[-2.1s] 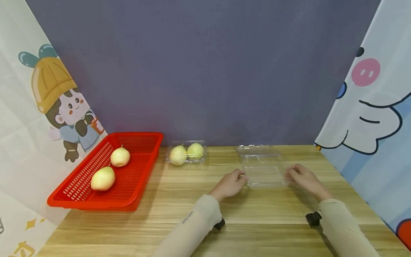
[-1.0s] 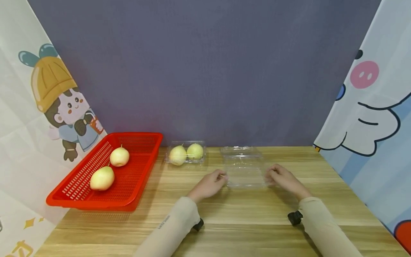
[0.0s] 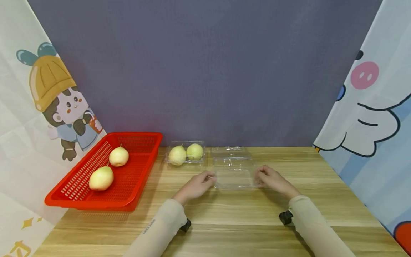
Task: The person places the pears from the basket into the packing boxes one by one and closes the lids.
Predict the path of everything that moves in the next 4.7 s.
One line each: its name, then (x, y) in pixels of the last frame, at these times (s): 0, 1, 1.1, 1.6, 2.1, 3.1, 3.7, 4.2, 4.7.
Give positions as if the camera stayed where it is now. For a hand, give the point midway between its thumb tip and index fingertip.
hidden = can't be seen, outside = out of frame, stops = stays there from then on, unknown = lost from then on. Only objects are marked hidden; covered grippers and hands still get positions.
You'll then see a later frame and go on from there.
left hand: (217, 178) (215, 180) (215, 180) (215, 180) (215, 180) (209, 173) (193, 159) (175, 148) (153, 140)

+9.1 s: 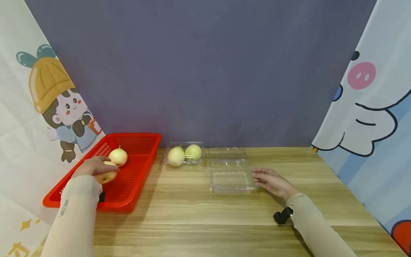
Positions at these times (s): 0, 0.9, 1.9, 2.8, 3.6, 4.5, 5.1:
large pale yellow pear: (105, 172) (115, 156) (129, 149) (144, 149) (169, 151) (197, 157) (213, 160)
left hand: (113, 166) (119, 147) (135, 141) (150, 142) (175, 145) (205, 152) (221, 156)

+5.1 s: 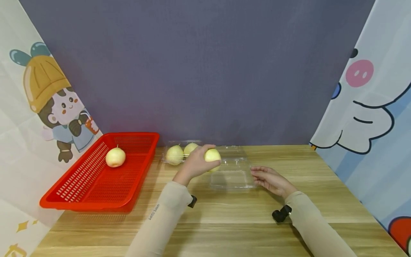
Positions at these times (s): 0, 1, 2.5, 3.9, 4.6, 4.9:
large pale yellow pear: (212, 159) (237, 169) (242, 176) stops
left hand: (220, 154) (245, 164) (252, 171) (247, 167) (233, 160) (224, 156)

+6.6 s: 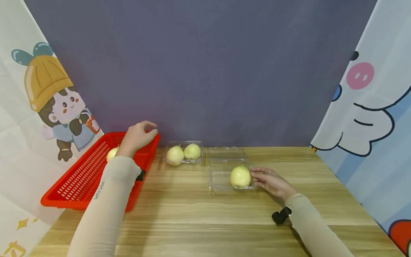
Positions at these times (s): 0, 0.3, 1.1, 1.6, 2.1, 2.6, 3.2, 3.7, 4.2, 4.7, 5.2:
round pale yellow pear: (114, 156) (114, 156) (114, 156) (114, 156) (118, 156) (118, 156) (118, 157) (119, 157) (121, 161) (123, 164) (125, 166)
left hand: (157, 129) (143, 129) (128, 144) (122, 152) (118, 155) (118, 152) (119, 157) (122, 157) (121, 159) (125, 161) (128, 162)

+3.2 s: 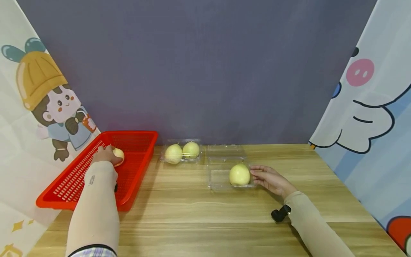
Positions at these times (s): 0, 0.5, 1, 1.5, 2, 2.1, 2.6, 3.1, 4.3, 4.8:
round pale yellow pear: (116, 156) (117, 156) (118, 161) (121, 164) (122, 166) (123, 167) (123, 168) (123, 169) (125, 167) (126, 165)
left hand: (116, 156) (119, 156) (119, 158) (123, 160) (126, 161) (127, 162) (127, 164) (128, 166) (131, 165) (133, 162)

